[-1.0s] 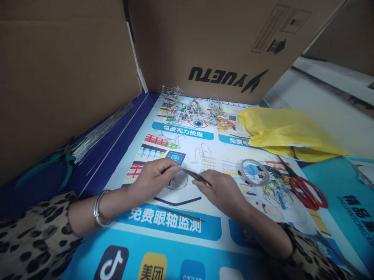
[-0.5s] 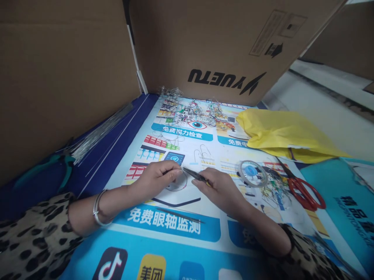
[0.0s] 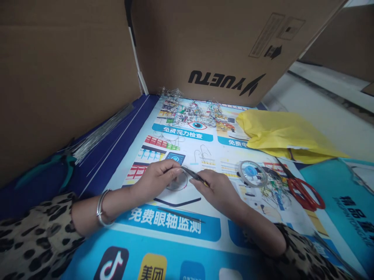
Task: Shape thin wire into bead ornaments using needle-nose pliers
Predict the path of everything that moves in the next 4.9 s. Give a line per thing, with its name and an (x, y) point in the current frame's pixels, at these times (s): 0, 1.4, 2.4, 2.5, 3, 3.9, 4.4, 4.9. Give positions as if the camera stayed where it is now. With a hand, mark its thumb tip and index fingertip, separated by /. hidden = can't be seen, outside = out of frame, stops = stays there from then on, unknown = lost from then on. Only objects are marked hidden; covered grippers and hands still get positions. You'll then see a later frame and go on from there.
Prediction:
left hand: (181, 170)/(180, 177) (184, 169)/(180, 180) (177, 160)/(181, 172) (180, 164)/(180, 175) (184, 170)/(180, 180) (179, 158)/(178, 157) (178, 158)/(179, 161) (176, 159)/(173, 160)
right hand: (192, 180)/(197, 186) (192, 180)/(200, 189) (193, 180)/(204, 190) (193, 180)/(203, 189) (192, 181)/(202, 189) (197, 177)/(201, 179) stops

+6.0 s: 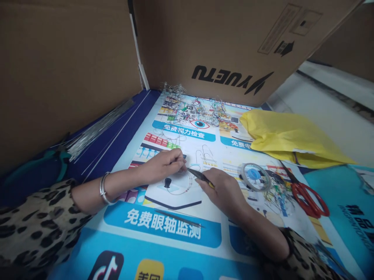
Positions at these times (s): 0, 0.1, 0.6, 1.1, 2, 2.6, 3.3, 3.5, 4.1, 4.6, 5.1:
thin wire loop ornament with beads: (180, 180) (180, 181) (182, 183) (183, 183) (183, 183) (184, 182) (183, 188) (181, 190) (183, 183) (182, 182) (184, 185)
left hand: (183, 163)/(183, 167) (183, 163)/(183, 167) (185, 163)/(183, 167) (185, 164)/(182, 167) (186, 164)/(182, 167) (187, 166)/(186, 167) (190, 173)/(187, 179) (189, 178)/(185, 183) (187, 172)/(183, 176) (184, 169)/(182, 175) (186, 172)/(182, 178)

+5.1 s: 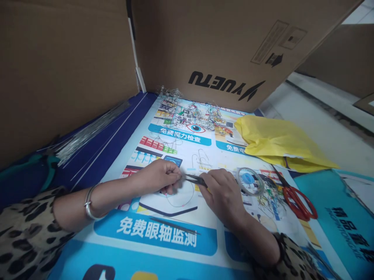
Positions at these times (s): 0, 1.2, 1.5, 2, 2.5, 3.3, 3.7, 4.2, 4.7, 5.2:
thin wire loop ornament with beads: (180, 191) (180, 194) (180, 195) (180, 194) (180, 195) (179, 195) (179, 197) (178, 198) stops
left hand: (182, 177)/(179, 184) (185, 178)/(180, 184) (186, 178)/(180, 183) (186, 177)/(180, 183) (186, 178)/(180, 185) (185, 179)/(179, 185) (184, 181)/(180, 185) (184, 183)/(180, 186) (185, 183)/(181, 186) (185, 186)/(181, 189)
right hand: (201, 183)/(201, 181) (199, 185)/(201, 185) (199, 185)/(200, 184) (198, 185)/(200, 185) (198, 187)/(199, 184) (197, 186)/(199, 186) (196, 187)/(198, 186) stops

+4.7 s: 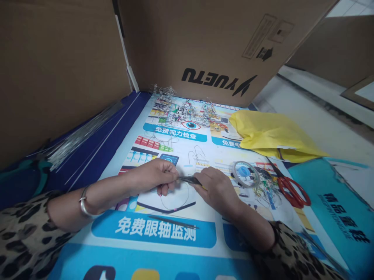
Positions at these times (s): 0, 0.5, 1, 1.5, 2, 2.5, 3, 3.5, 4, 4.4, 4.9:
needle-nose pliers with yellow and black handles: (195, 181) (194, 182) (195, 181) (195, 179) (194, 180) (194, 181) (194, 181) (194, 182) (199, 180) (204, 174) (204, 177)
right hand: (192, 184)/(196, 183) (193, 184)/(197, 184) (192, 185)/(196, 185) (195, 183)/(199, 183) (194, 182)/(197, 183) (193, 184)/(197, 184) (192, 184)/(196, 183) (192, 185)/(197, 184) (198, 183)/(199, 178) (203, 177)/(205, 174) (204, 180)/(208, 181)

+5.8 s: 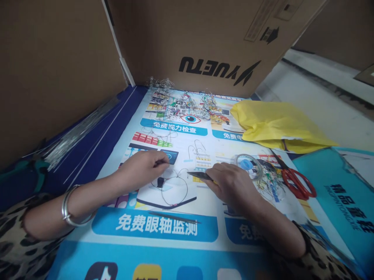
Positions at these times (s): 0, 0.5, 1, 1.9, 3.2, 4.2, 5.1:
needle-nose pliers with yellow and black handles: (204, 176) (203, 177) (203, 177) (203, 175) (201, 186) (199, 175) (209, 187)
left hand: (168, 166)/(168, 169) (168, 169)/(170, 173) (166, 170)/(164, 174) (184, 170)/(181, 175) (179, 169)/(176, 175) stops
right hand: (206, 178)/(212, 182) (205, 180)/(212, 183) (205, 180)/(211, 183) (203, 178)/(210, 180) (196, 189)/(199, 187) (192, 181)/(198, 177) (210, 191)/(215, 190)

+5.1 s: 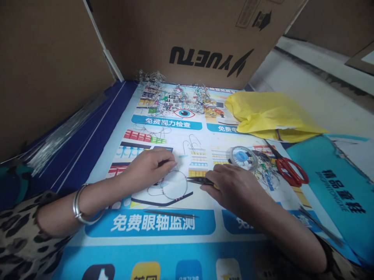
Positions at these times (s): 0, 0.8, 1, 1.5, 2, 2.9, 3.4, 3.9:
needle-nose pliers with yellow and black handles: (205, 180) (196, 171) stops
right hand: (206, 184)/(211, 183) (195, 176)/(202, 175) (194, 176)/(201, 175) (195, 175)/(200, 171) stops

